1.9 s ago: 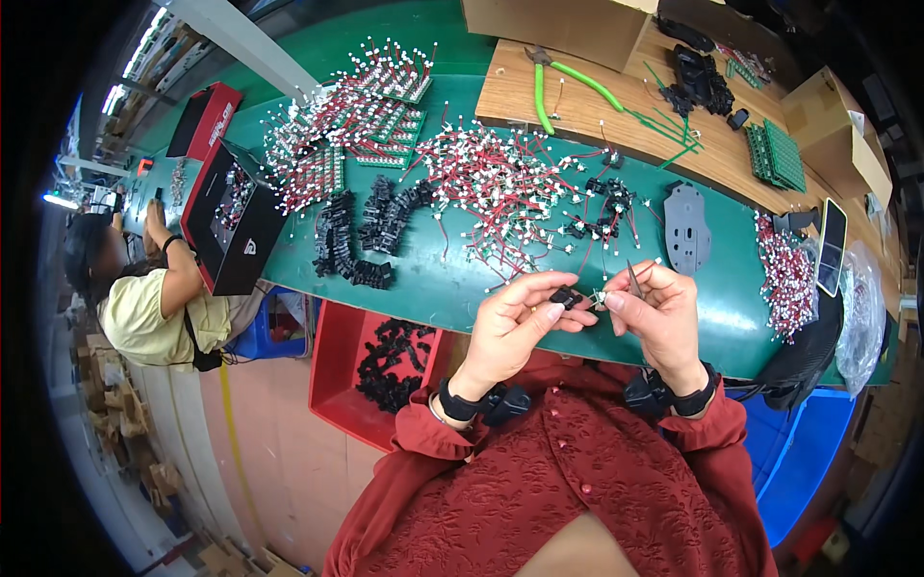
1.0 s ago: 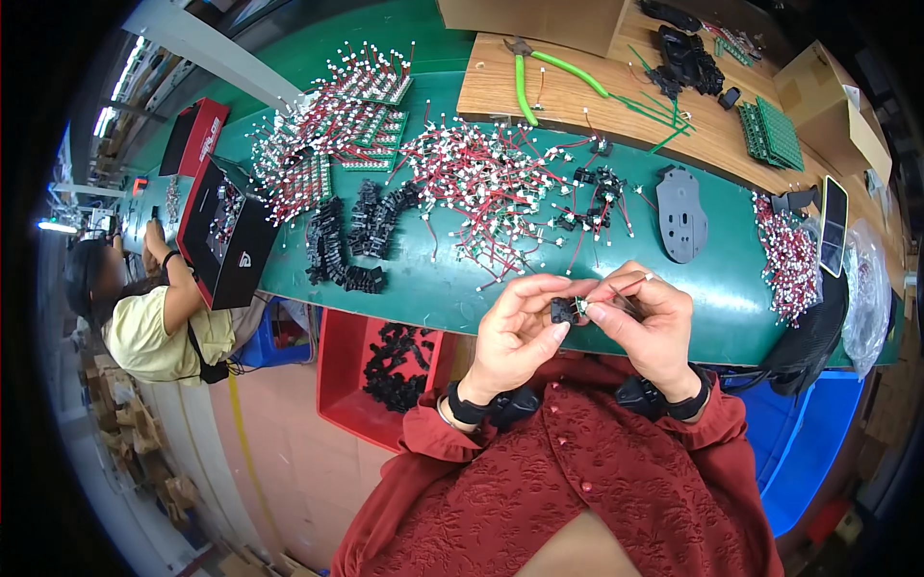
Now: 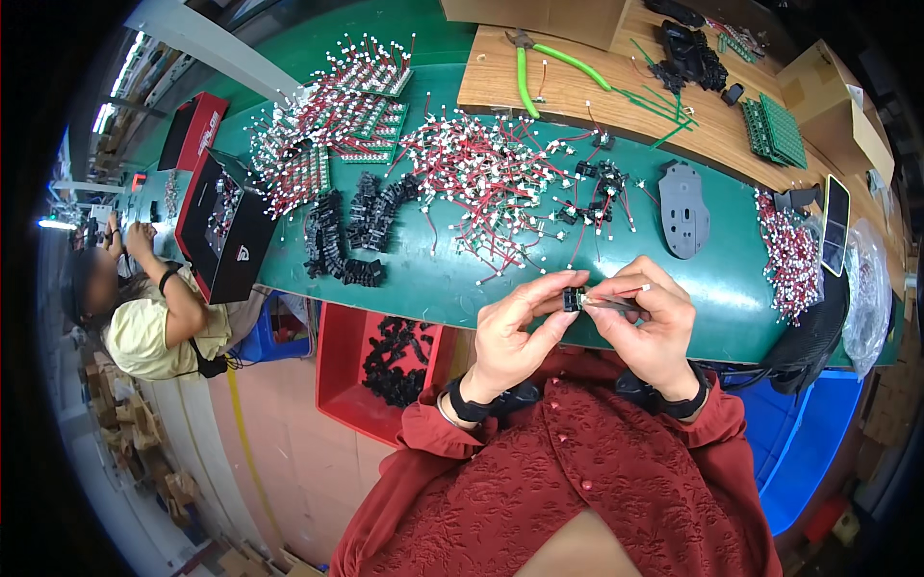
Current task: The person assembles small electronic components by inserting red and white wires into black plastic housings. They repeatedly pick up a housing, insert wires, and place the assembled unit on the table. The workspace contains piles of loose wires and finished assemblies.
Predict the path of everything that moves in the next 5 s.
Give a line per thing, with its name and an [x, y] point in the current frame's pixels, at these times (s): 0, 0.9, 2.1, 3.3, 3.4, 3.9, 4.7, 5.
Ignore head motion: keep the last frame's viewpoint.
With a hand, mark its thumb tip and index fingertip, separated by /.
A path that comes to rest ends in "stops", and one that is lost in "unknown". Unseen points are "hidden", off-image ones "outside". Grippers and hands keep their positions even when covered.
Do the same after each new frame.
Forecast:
metal tweezers: [614, 304] [613, 307] [596, 292] [623, 285] [626, 282] [621, 294] [677, 245] [674, 243]
small black plastic housing: [572, 299] [574, 295] [582, 297] [568, 283] [589, 299] [591, 301] [548, 282] hidden
small circuit board with red wire: [580, 299] [581, 295] [582, 302] [568, 288] [585, 303] [592, 307] [547, 287] hidden
left hand: [566, 313]/[567, 272] [569, 308]/[564, 265] [570, 299]/[576, 284] [559, 287]/[566, 275] [576, 298]/[580, 281] [577, 315]/[586, 289] [533, 274]/[546, 271] [543, 255]/[545, 191]
right hand: [596, 309]/[599, 294] [597, 309]/[598, 292] [619, 309]/[614, 281] [622, 303]/[623, 283] [616, 303]/[614, 285] [611, 313]/[611, 303] [652, 253]/[653, 248] [651, 248]/[652, 242]

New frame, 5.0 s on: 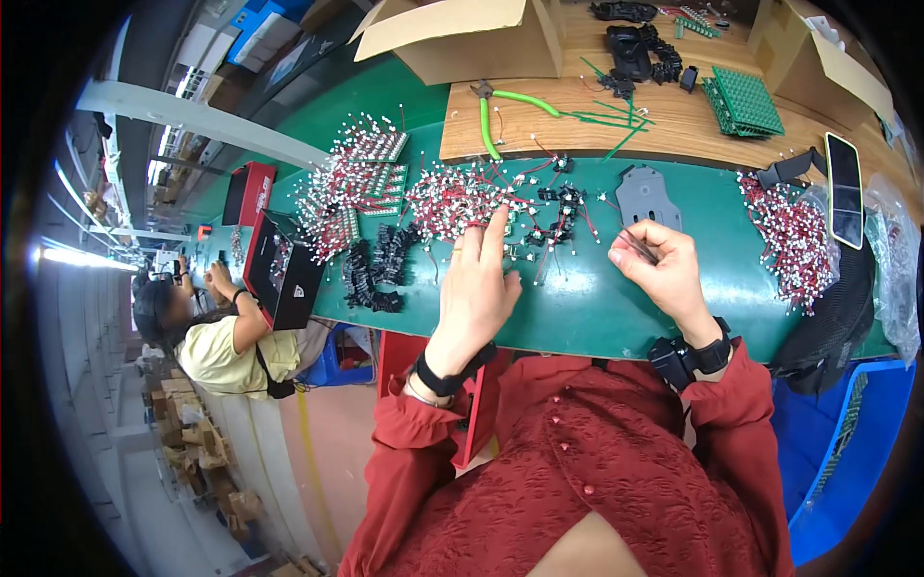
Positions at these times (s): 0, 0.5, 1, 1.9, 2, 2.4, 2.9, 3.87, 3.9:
metal tweezers: [640, 247] [631, 259] [628, 267] [623, 276] [622, 273] [621, 267] [654, 243] [616, 204] [610, 201]
bunch of wired black housings: [556, 215] [568, 217] [570, 216] [325, 194] [280, 226] hidden hidden hidden hidden
small bunch of wired black housings: hidden hidden hidden [570, 207] [570, 207] [570, 207] [570, 207] [570, 164] [569, 164]
left hand: [521, 275]/[505, 222] [570, 252]/[567, 183] [567, 240]/[579, 226] [307, 170]/[322, 176] [262, 201]/[271, 206] [234, 237]/[251, 250] [518, 237]/[537, 191] [568, 175]/[555, 168] [571, 169]/[557, 163]
right hand: [614, 256]/[617, 250] [607, 270]/[613, 266] [605, 280]/[611, 272] [614, 276]/[617, 273] [614, 273]/[620, 270] [623, 267]/[626, 263] [631, 246]/[635, 244] [614, 211]/[618, 184] [610, 204]/[614, 179]

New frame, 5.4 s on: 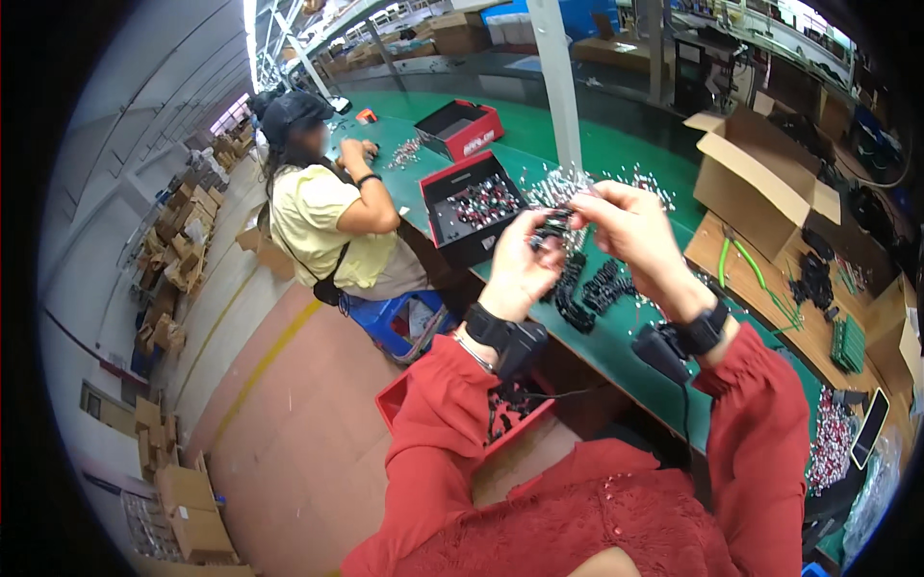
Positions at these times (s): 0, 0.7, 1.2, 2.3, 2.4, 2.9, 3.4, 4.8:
stacked row of black housings: [609, 286] [609, 286] [609, 286] [609, 286] [609, 286] [606, 278] [611, 267] [759, 415]
left hand: [543, 211]/[549, 215] [448, 193]/[459, 191] [557, 334]/[559, 323] [590, 335]/[602, 317] [597, 332]/[600, 315] [595, 309]/[593, 285] [604, 284]/[596, 262] [756, 425]/[763, 410]
right hand: [582, 200]/[578, 215] [596, 251]/[586, 241] [785, 303]/[787, 300] [634, 296]/[629, 270] [630, 291]/[624, 269] [631, 290]/[626, 275] [636, 272]/[631, 255] [770, 432]/[783, 411]

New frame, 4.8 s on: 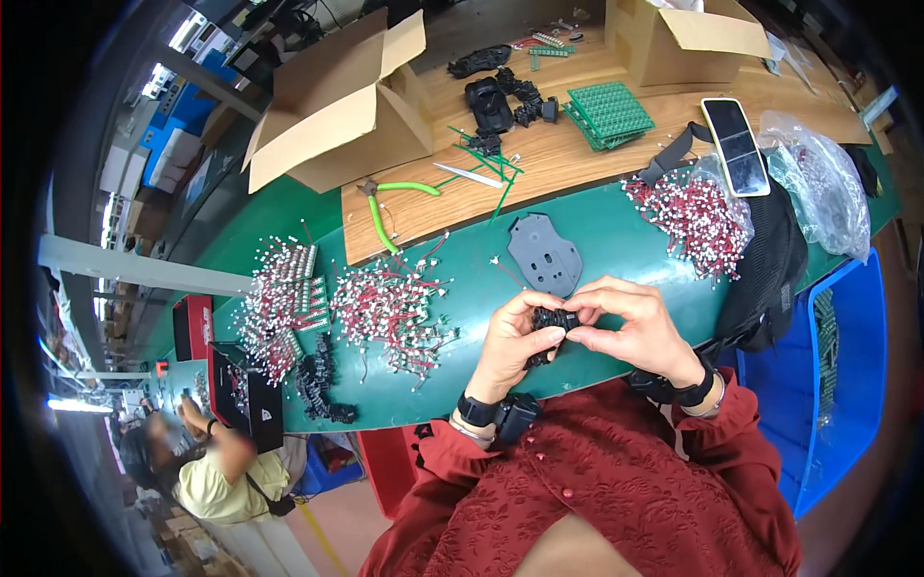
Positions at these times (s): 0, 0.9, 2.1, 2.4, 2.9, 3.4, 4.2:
stacked row of black housings: [547, 329] [529, 324] [509, 315] [519, 318] stops
small black plastic housing: [569, 320] [567, 289] [552, 284] stops
left hand: [561, 331]/[557, 305] [524, 298]/[539, 286] [491, 284]/[514, 272] [505, 284]/[527, 277] [505, 283]/[531, 277] [472, 285]/[516, 274] [482, 293]/[517, 286]
right hand: [580, 330]/[572, 298] [590, 289]/[582, 268] [580, 292]/[570, 269] [572, 291]/[579, 277] [581, 307]/[598, 291] [539, 322]/[525, 288] [554, 356]/[556, 329]

